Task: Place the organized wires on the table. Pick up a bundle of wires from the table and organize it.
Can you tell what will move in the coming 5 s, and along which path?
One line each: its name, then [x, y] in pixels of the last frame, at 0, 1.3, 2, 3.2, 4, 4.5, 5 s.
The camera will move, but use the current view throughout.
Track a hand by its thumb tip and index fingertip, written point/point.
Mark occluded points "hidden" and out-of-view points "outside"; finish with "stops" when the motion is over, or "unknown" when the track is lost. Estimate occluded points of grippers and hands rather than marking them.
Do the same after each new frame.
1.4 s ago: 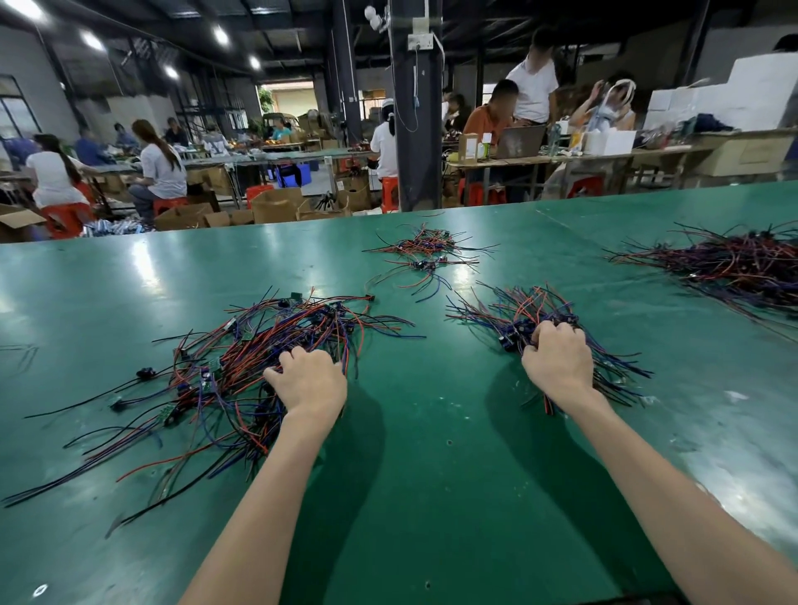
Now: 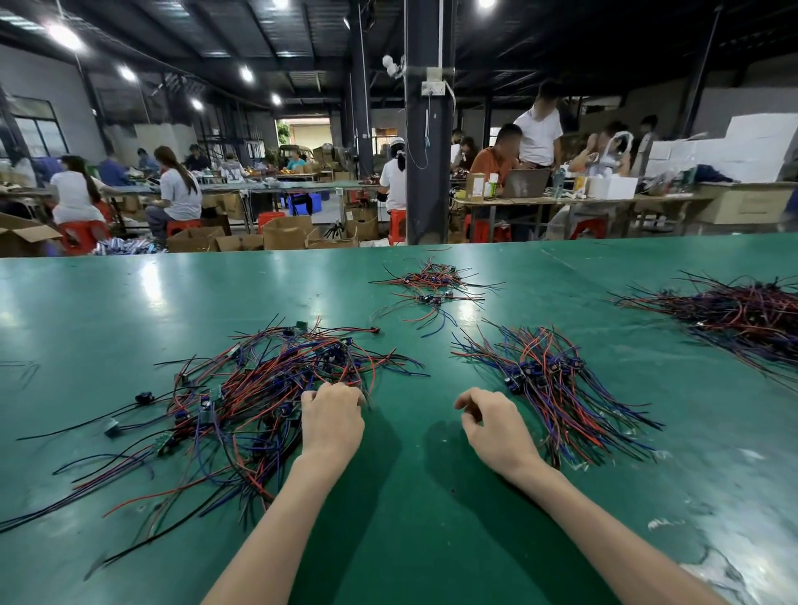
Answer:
small circuit module with red, black, blue and brown wires: [334, 389] [389, 406] [433, 401] [443, 440] [438, 439] [435, 447] [440, 448]
left hand: [353, 394]/[364, 390] [405, 407]/[393, 402] [423, 384]/[422, 389] [427, 386]/[405, 393] [437, 399]/[439, 412] [443, 404]/[445, 404] [422, 387]/[425, 396]
right hand: [467, 411]/[454, 405] [457, 413]/[446, 412] [438, 411]/[430, 403] [430, 426]/[433, 437] [425, 421]/[422, 434] [430, 432]/[423, 443] [422, 429]/[432, 449]

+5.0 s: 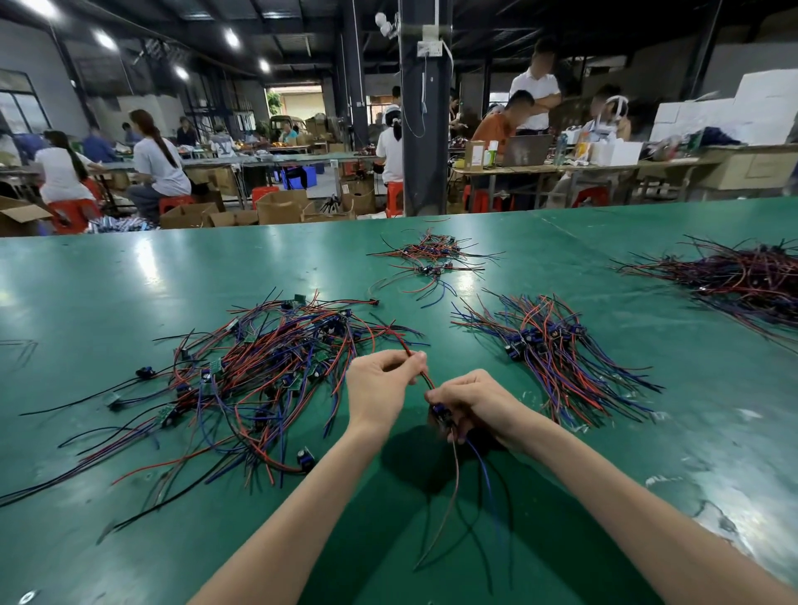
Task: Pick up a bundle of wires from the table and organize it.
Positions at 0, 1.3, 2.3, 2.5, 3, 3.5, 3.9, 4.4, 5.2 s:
small circuit module with red, black, blue and brown wires: [441, 414] [443, 427] [436, 415] [435, 415] [432, 411] [435, 410] [434, 412] [438, 414] [440, 369]
left hand: [423, 355]/[426, 364] [315, 327]/[339, 335] [434, 376]/[438, 376] [431, 375]/[435, 379] [414, 370]/[418, 376] [381, 347]/[387, 357] [374, 343]/[380, 350] [322, 334]/[334, 339] [440, 387]/[450, 392]
right hand: [424, 396]/[434, 416] [424, 413]/[433, 432] [425, 401]/[434, 414] [425, 400]/[435, 415] [412, 394]/[421, 413] [413, 395]/[420, 414] [413, 398]/[422, 417] [415, 398]/[423, 417] [440, 348]/[429, 363]

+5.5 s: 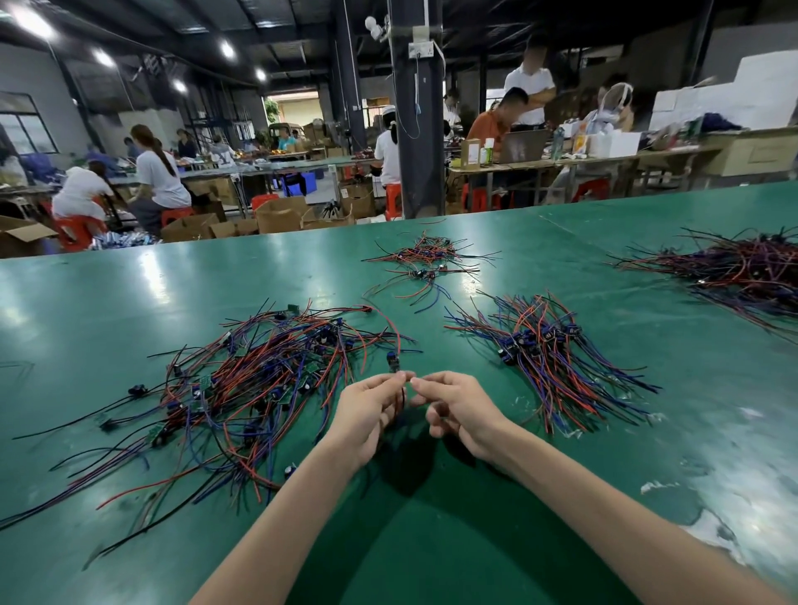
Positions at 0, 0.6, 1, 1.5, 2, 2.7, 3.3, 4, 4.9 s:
small circuit module with red, black, blue and brown wires: [395, 367] [391, 369] [364, 367] [355, 365] [367, 360] [377, 361] [359, 361] [351, 358] [364, 359]
left hand: [405, 378]/[415, 379] [402, 376]/[412, 384] [374, 366]/[381, 370] [360, 363]/[365, 363] [378, 361]/[385, 364] [388, 366]/[395, 369] [365, 361]/[370, 360] [356, 353]/[368, 357] [374, 358]/[381, 358]
right hand: [409, 385]/[415, 389] [398, 404]/[397, 415] [387, 419]/[387, 429] [390, 429]/[379, 432] [388, 425]/[396, 438] [395, 404]/[393, 409] [395, 420]/[393, 429] [424, 391]/[417, 409] [391, 408]/[387, 421]

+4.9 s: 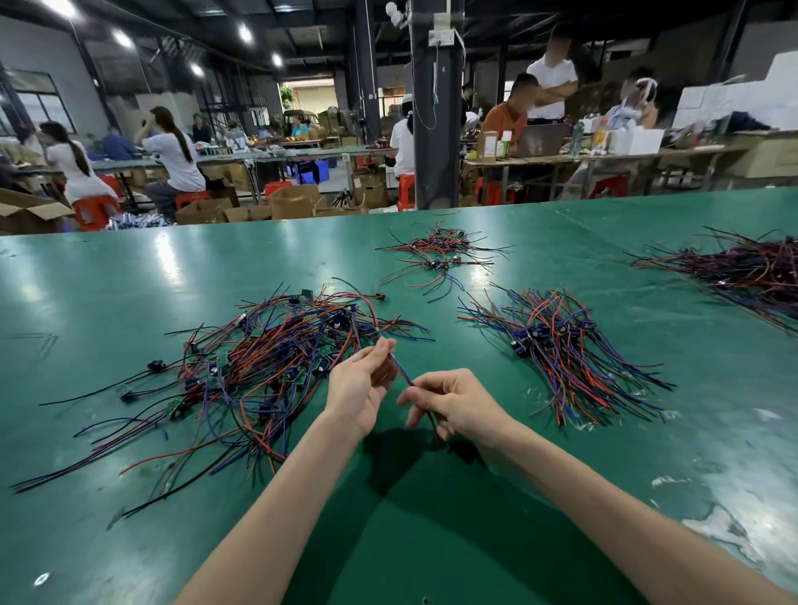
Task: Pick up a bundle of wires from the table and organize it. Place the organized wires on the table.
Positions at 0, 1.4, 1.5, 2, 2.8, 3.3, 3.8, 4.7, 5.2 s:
small circuit module with red, black, blue and brown wires: [379, 342] [408, 349] [415, 350] [533, 342] [516, 344] [501, 347] stops
small circuit module with red and black wires: hidden hidden hidden hidden hidden [334, 359] [387, 373] [393, 379] [393, 379]
left hand: [388, 343]/[395, 343] [419, 357]/[429, 360] [427, 360]/[436, 361] [374, 352]/[368, 344] [322, 373]/[322, 370] [334, 368]/[338, 359] [422, 400]/[438, 402] [358, 369]/[362, 347] [375, 373]/[382, 362]
right hand: [404, 391]/[399, 404] [412, 374]/[414, 380] [418, 377]/[419, 380] [532, 330]/[525, 340] [510, 352]/[516, 339] [481, 364]/[482, 339] [447, 386]/[413, 364] [423, 401]/[442, 411] [423, 402]/[412, 403]

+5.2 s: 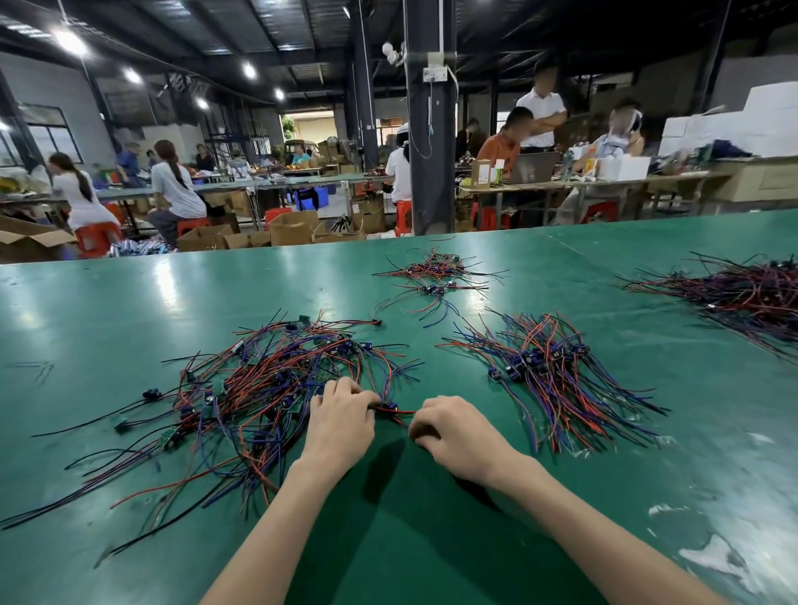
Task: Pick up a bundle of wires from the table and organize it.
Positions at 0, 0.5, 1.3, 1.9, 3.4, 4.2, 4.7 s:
small circuit module with red and black wires: [391, 409] [407, 415] [435, 441] stops
small circuit module with red, black, blue and brown wires: [362, 399] [394, 404] [395, 384] [393, 374] [431, 402] [431, 407] [432, 409]
left hand: [371, 401]/[378, 390] [403, 398]/[404, 394] [401, 389]/[403, 378] [394, 375]/[396, 372] [427, 395]/[431, 407] [433, 403]/[430, 414] [430, 407]/[428, 416]
right hand: [419, 431]/[408, 431] [418, 427]/[421, 401] [432, 387]/[428, 392] [451, 369]/[477, 342] [426, 388]/[431, 397] [421, 390]/[433, 404] [421, 392]/[440, 405]

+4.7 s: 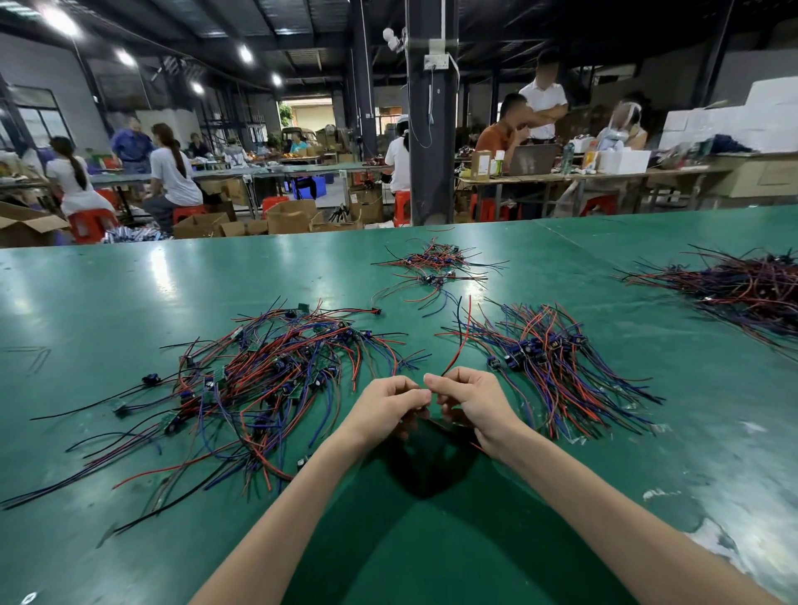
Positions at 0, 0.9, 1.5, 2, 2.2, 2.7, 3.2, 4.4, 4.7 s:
small circuit module with red, black, blue and brown wires: [431, 395] [428, 391] [415, 400] [417, 405] [420, 404] [414, 413] [410, 397] [421, 418] [422, 421]
left hand: [429, 393]/[428, 402] [429, 388]/[430, 394] [424, 387]/[431, 396] [427, 391]/[432, 396] [430, 393]/[431, 397] [425, 400]/[426, 409] [414, 377]/[422, 389] [436, 395]/[440, 405] [441, 407]/[437, 413]
right hand: [421, 378]/[440, 391] [421, 372]/[439, 381] [440, 360]/[448, 370] [421, 380]/[436, 387] [426, 374]/[443, 379] [472, 339]/[479, 349] [415, 383]/[420, 384] [418, 383]/[431, 388] [419, 382]/[441, 394]

